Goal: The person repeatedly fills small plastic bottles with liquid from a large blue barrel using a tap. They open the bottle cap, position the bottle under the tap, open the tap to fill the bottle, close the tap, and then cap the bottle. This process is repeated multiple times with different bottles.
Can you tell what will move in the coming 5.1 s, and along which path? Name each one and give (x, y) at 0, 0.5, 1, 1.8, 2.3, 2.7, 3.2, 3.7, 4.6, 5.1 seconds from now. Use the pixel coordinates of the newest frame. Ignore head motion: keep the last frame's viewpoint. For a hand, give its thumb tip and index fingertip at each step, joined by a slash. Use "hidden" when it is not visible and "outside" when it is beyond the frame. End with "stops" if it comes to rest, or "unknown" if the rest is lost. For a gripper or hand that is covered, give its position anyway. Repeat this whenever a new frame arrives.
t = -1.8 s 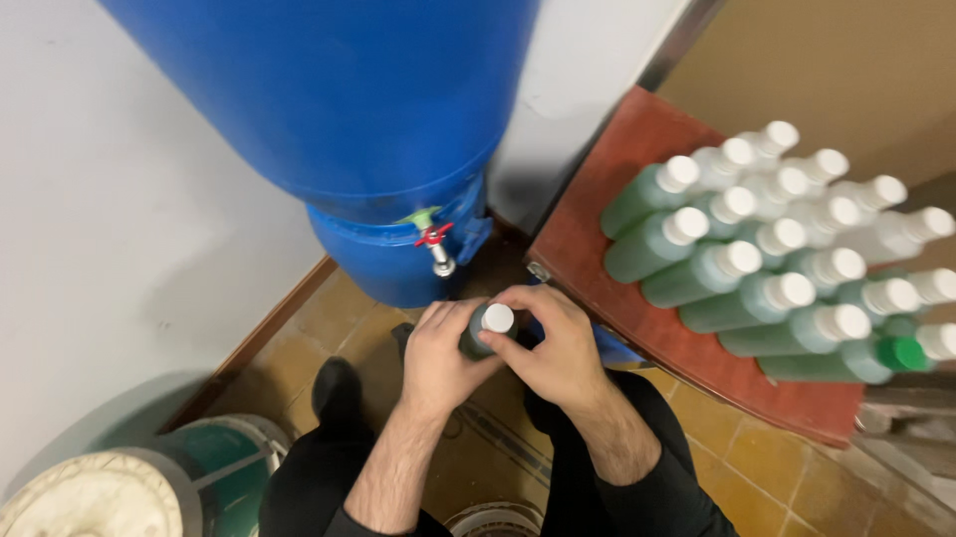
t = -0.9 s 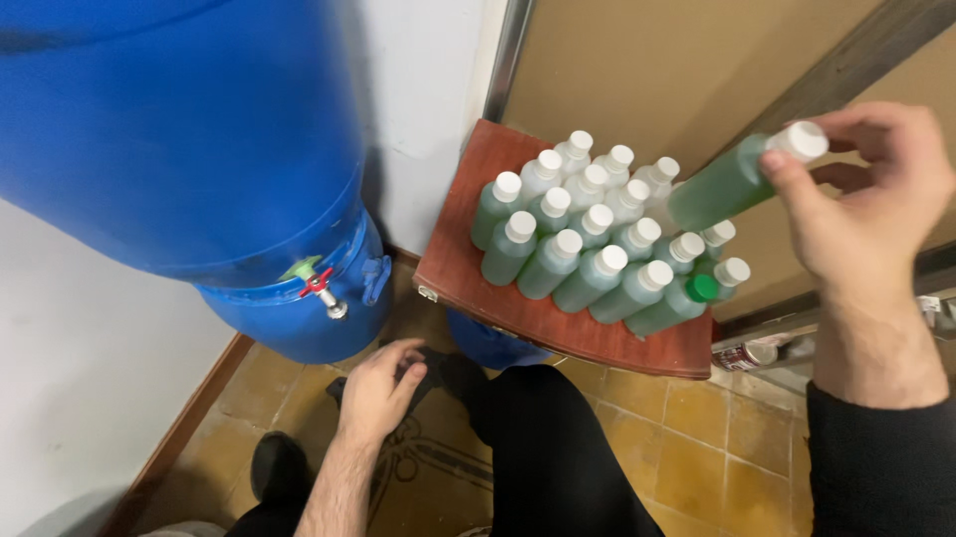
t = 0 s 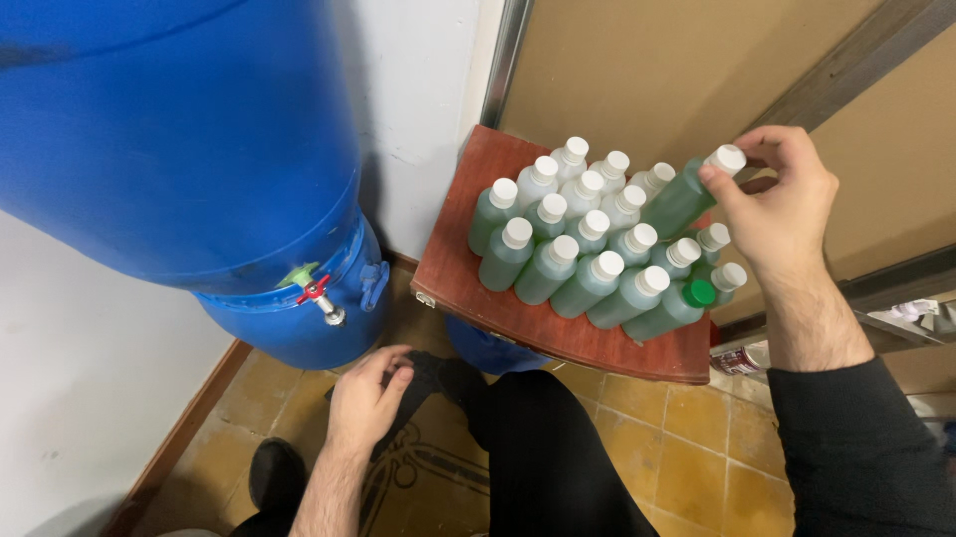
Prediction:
capped bottle of green liquid: (686, 197) (671, 212) (665, 223) stops
translucent plastic bottle: (620, 210) (620, 210) (620, 210) (620, 212) (635, 197) (572, 252) (401, 364) (404, 380) (411, 375) (387, 382)
white screw cap: (633, 195) (633, 195) (633, 195) (633, 196) (670, 166) (620, 198) (413, 336) (415, 342) (418, 352) (433, 342)
left hand: (411, 366)/(410, 350) (409, 366)/(409, 351) (408, 366)/(408, 352) (408, 368)/(407, 352) (407, 366)/(407, 351) (408, 360)/(407, 353) (430, 378)/(396, 341) (428, 391)/(402, 349) (430, 400)/(411, 349) (424, 405)/(405, 363)
right hand: (709, 166)/(741, 147) (676, 193)/(712, 170) (660, 221)/(686, 198) (626, 206)/(642, 174) (666, 186)/(675, 148) (605, 201)/(632, 154) (393, 353)/(397, 321) (398, 336)/(414, 331) (425, 390)/(390, 315) (436, 360)/(422, 334)

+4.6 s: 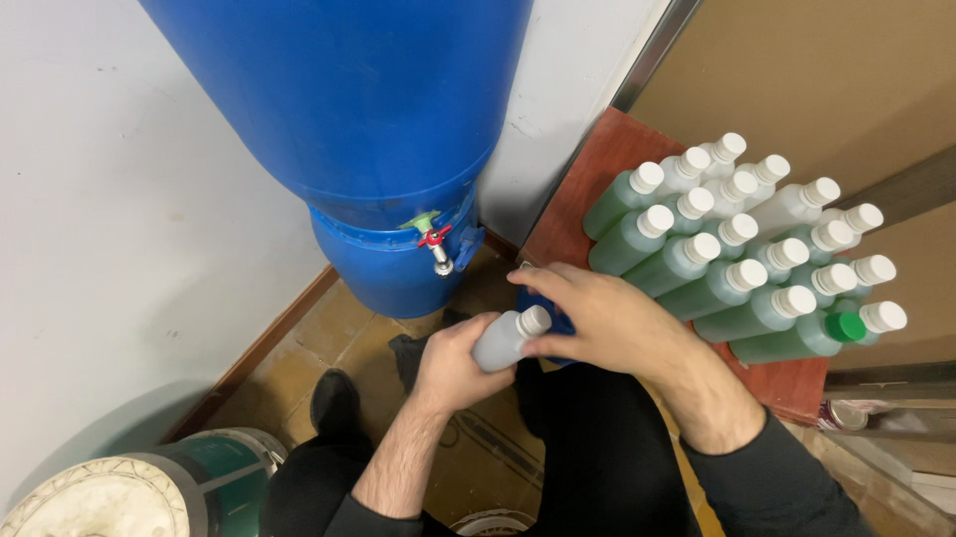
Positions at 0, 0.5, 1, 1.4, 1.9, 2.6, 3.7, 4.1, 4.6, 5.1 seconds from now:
translucent plastic bottle: (503, 342) (481, 342) (475, 353) (472, 329) (450, 318) (441, 296) hidden hidden (437, 302) (448, 296)
left hand: (517, 369)/(507, 317) (513, 373)/(499, 328) (506, 382)/(498, 338) (493, 352)/(473, 313) (464, 333)/(446, 308) (465, 311)/(439, 287) (447, 300)/(437, 287) (453, 301)/(437, 285) (459, 304)/(438, 281) (469, 306)/(444, 279)
right hand: (530, 358)/(510, 278) (544, 332)/(538, 302) (494, 345)/(488, 296) (471, 349)/(487, 282) (452, 324)/(468, 274) (433, 266)/(472, 241) (409, 243)/(454, 222) (416, 245)/(457, 228) (420, 251)/(458, 226) (448, 239)/(460, 214)

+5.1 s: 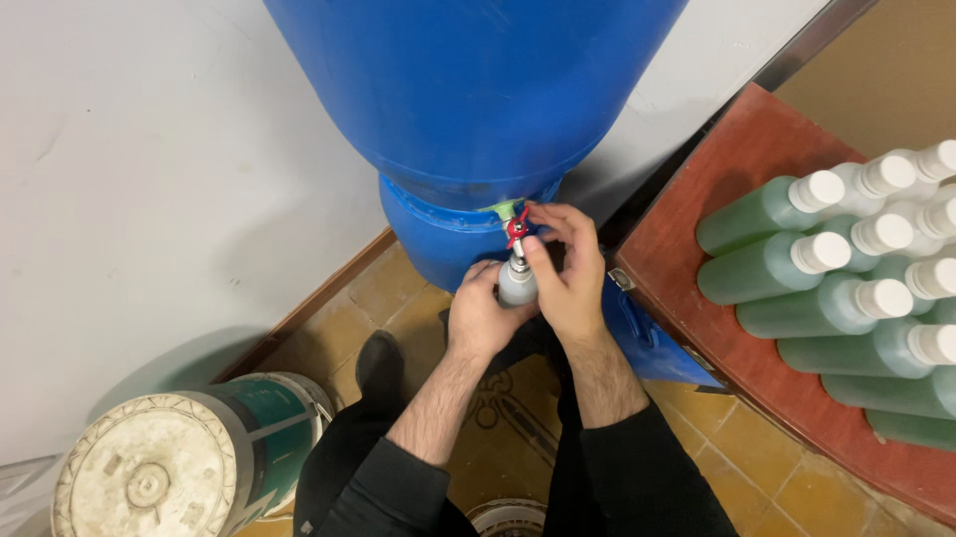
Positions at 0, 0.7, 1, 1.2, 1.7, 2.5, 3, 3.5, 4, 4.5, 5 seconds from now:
right hand: (535, 234)/(552, 205) (494, 239)/(534, 212) (493, 241)/(533, 211) (496, 244)/(533, 214) (575, 262)/(567, 237) (588, 244)/(551, 236) (591, 243)/(552, 236) (541, 244)/(548, 221) (508, 245)/(505, 215) stops

